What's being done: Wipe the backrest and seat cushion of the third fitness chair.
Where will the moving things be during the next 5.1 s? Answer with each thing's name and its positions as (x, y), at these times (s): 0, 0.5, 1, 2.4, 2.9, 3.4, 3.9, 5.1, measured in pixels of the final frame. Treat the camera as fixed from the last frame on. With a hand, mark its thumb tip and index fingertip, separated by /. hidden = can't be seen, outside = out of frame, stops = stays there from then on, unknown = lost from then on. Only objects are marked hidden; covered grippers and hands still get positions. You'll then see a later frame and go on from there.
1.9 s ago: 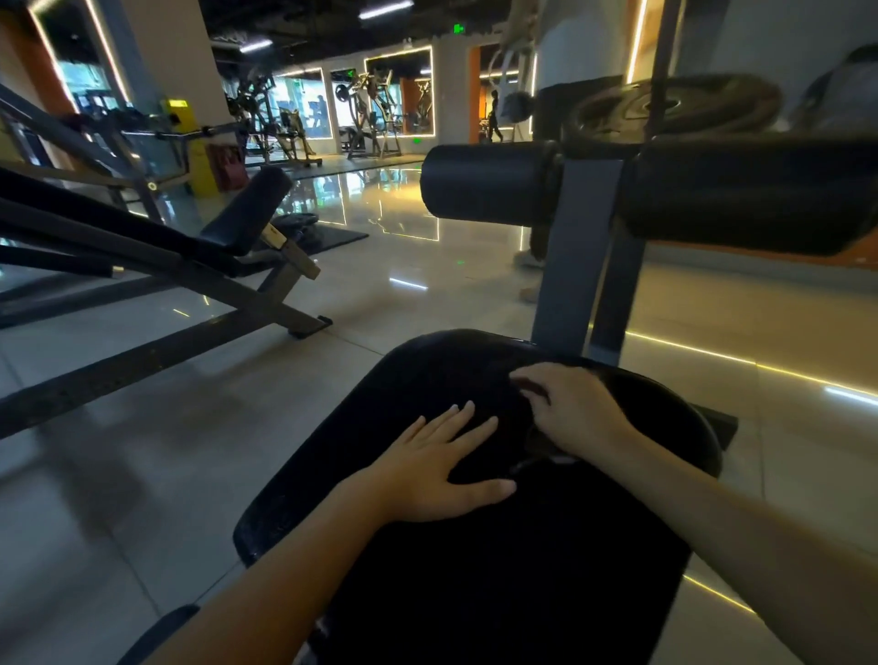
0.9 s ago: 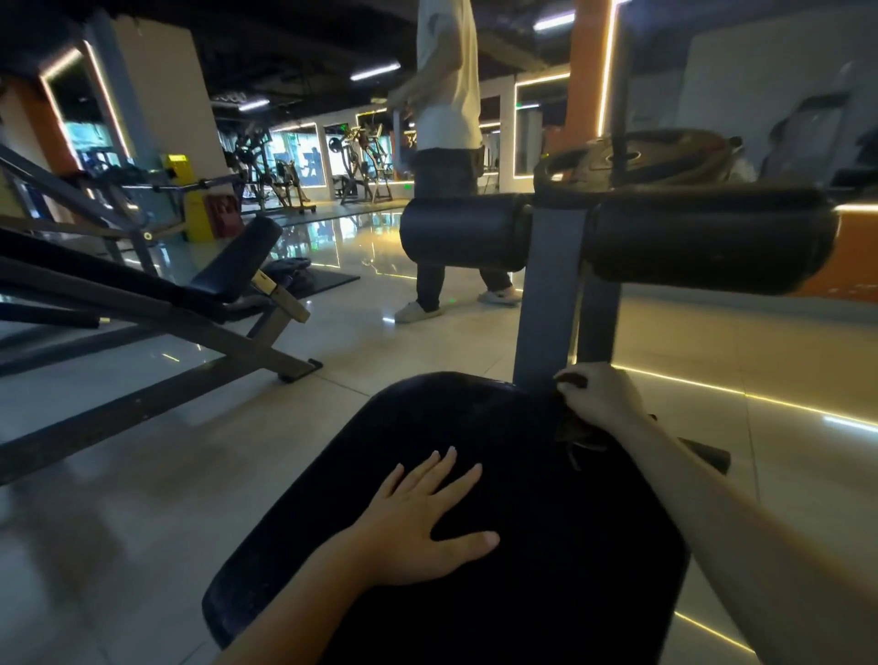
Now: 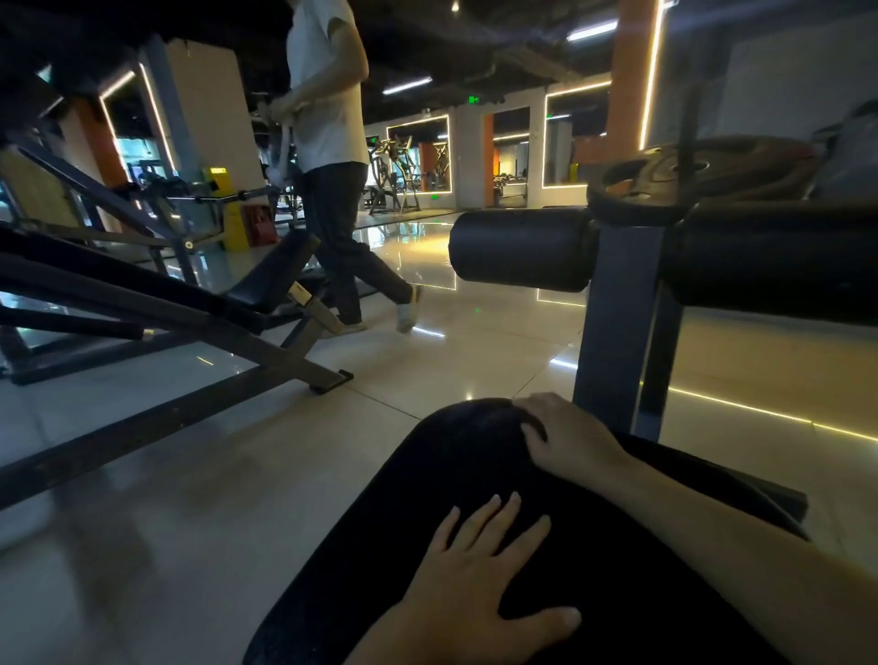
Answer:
dark brown cleaning cloth: (532, 425) (520, 439) (464, 440) (514, 395) (446, 440) (413, 452) (432, 429) (434, 435)
left hand: (571, 609)/(557, 508) (512, 517)/(504, 467) (498, 525)/(446, 448) (494, 523)/(432, 448) (491, 527)/(409, 442) (471, 517)/(387, 427) (460, 517)/(380, 422) (444, 570)/(384, 472)
right hand: (523, 422)/(513, 399) (510, 440)/(488, 417) (469, 436)/(454, 415) (510, 401)/(494, 388) (441, 443)/(415, 431) (402, 460)/(389, 459) (432, 434)/(410, 421) (434, 440)/(413, 428)

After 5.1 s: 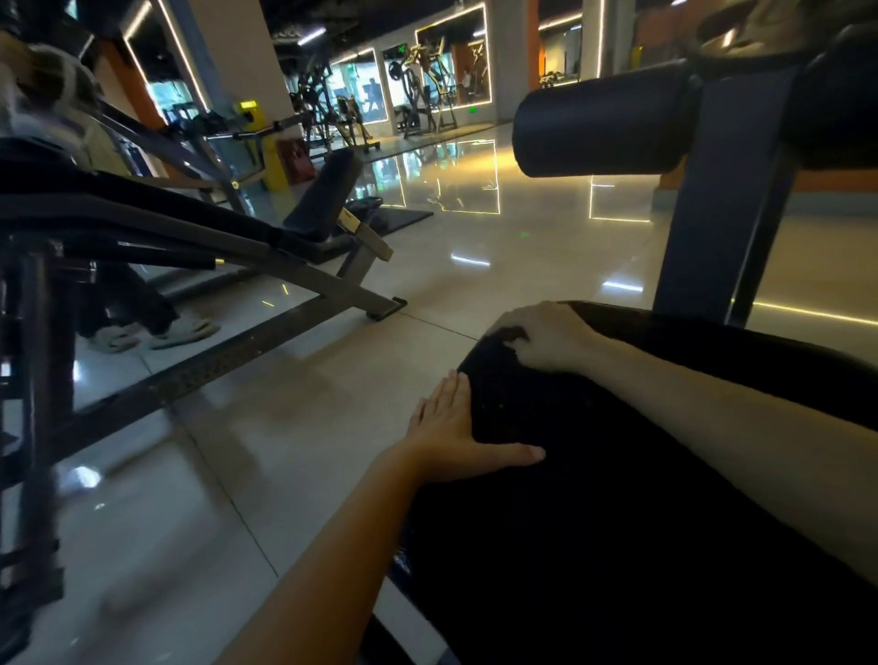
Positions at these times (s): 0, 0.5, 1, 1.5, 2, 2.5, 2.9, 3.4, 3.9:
dark brown cleaning cloth: (510, 336) (512, 311) (510, 420) (526, 515) (586, 345) (459, 507) (490, 367) (437, 614) (800, 391)
left hand: (536, 452)/(464, 370) (535, 462)/(471, 363) (529, 475)/(460, 353) (422, 462)/(430, 426) (417, 463)/(395, 397) (384, 417)/(419, 417) (380, 406)/(401, 402) (410, 441)/(433, 416) (481, 466)/(514, 438)
right hand: (511, 340)/(488, 331) (515, 318)/(500, 306) (516, 423)/(472, 412) (518, 524)/(470, 512) (576, 347)/(561, 326) (444, 517)/(403, 507) (492, 371)/(471, 354) (449, 630)/(390, 622) (796, 401)/(749, 371)

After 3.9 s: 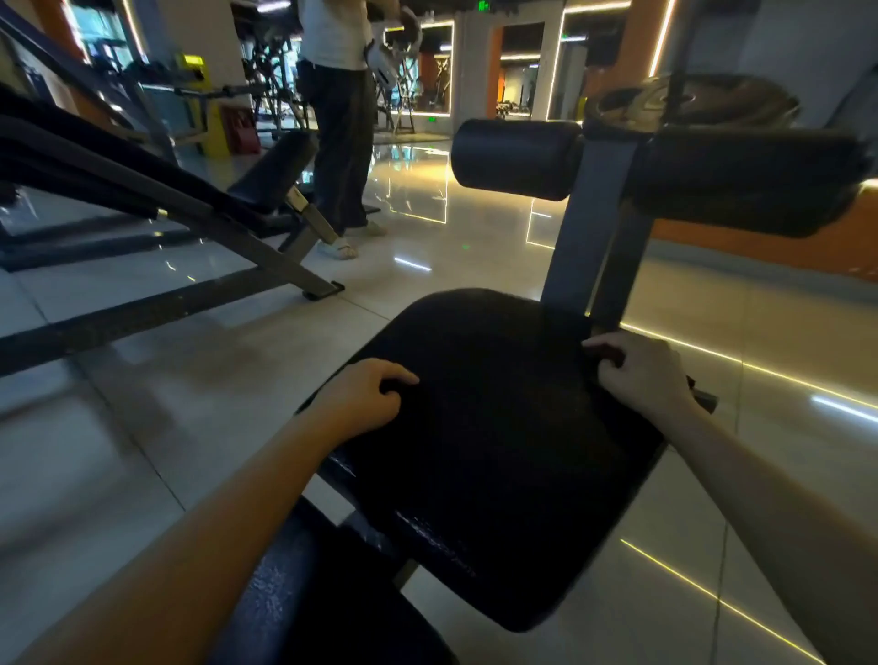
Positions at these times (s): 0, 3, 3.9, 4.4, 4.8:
dark brown cleaning cloth: (608, 357) (540, 173) (441, 269) (451, 282) (442, 307)
left hand: (393, 389)/(420, 373) (486, 208)/(494, 199) unknown
right hand: (604, 362)/(582, 343) (529, 167)/(505, 173) (415, 265)/(419, 278) (428, 290)/(419, 287) (428, 295)/(408, 295)

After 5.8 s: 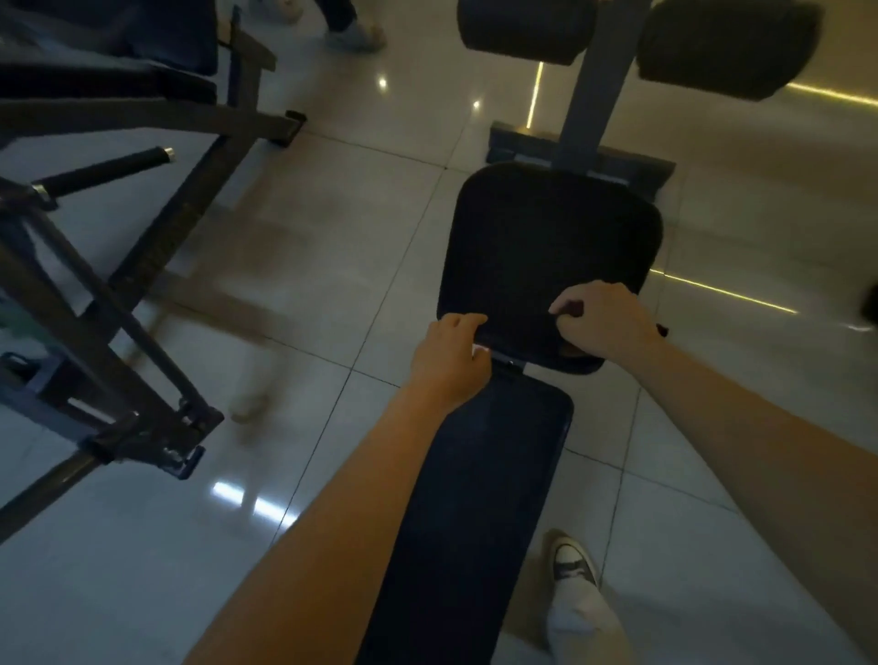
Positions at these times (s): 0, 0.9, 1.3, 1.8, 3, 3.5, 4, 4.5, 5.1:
dark brown cleaning cloth: (571, 324) (565, 552) (556, 543) (472, 585) (431, 641) (438, 591) (442, 557) (449, 605) outside
left hand: (477, 346)/(480, 311) (443, 533)/(460, 480) (446, 531)/(464, 487) (392, 518)/(429, 493) (412, 499)/(448, 503) unknown
right hand: (559, 316)/(548, 312) (552, 539)/(544, 514) (545, 529)/(542, 502) (463, 578)/(473, 552) (429, 640)/(456, 632) unknown

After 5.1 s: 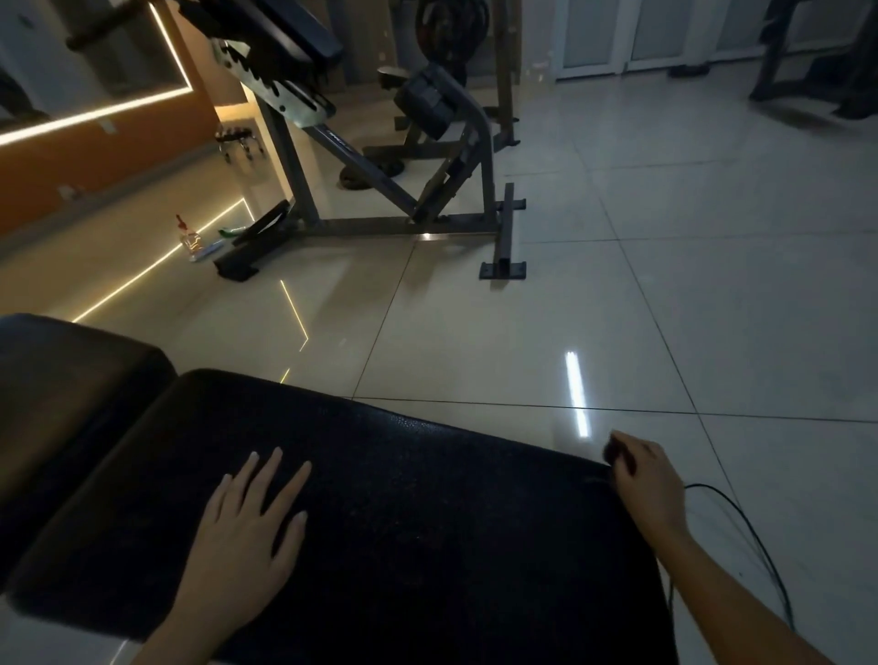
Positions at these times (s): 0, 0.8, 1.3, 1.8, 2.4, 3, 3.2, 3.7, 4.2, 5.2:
dark brown cleaning cloth: (617, 457) (585, 517) (615, 469) (584, 608) outside (558, 537) outside (333, 662) (326, 606) (177, 614)
left hand: (300, 515)/(300, 472) (521, 544)/(534, 492) (531, 536)/(554, 493) (532, 541)/(558, 504) (484, 553)/(503, 502) (337, 544)/(362, 494) (326, 547)/(349, 498) (322, 540)/(347, 494) (274, 525)/(290, 478) (154, 530)/(170, 485)
right hand: (619, 461)/(609, 440) (588, 523)/(569, 488) (623, 468)/(610, 440) (605, 609)/(570, 593) outside (549, 529)/(540, 494) outside outside outside (183, 635)/(145, 624)

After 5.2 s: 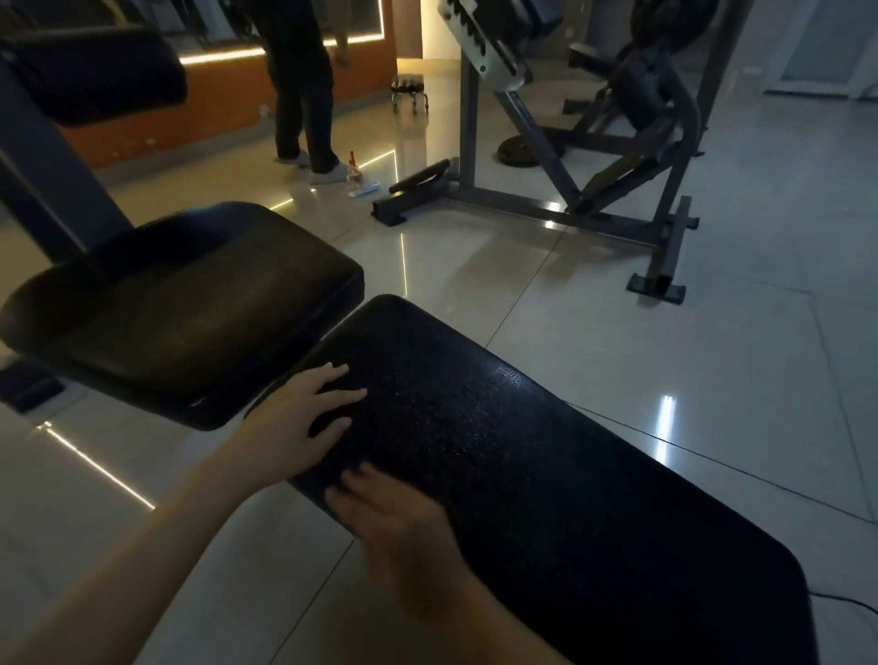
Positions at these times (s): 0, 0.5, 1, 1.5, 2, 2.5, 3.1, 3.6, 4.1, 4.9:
dark brown cleaning cloth: (359, 496) (374, 409) (375, 429) (313, 351) (335, 332) (178, 378) (180, 379) (255, 276) (239, 271) (88, 314)
left hand: (351, 418)/(368, 386) (298, 406)/(323, 378) (301, 409)/(330, 377) (280, 373)/(293, 327) (181, 333)/(207, 312) (157, 335)/(159, 306) (156, 336)/(158, 305) (151, 333)/(151, 301) (89, 334)/(110, 294) outside/(29, 282)
right hand: (361, 515)/(336, 493) (362, 405)/(365, 372) (358, 434)/(350, 398) (303, 354)/(294, 331) (331, 339)/(329, 312) (168, 387)/(161, 358) (179, 386)/(165, 358) (248, 278)/(243, 257) (237, 275)/(228, 252) (79, 323)/(56, 309)

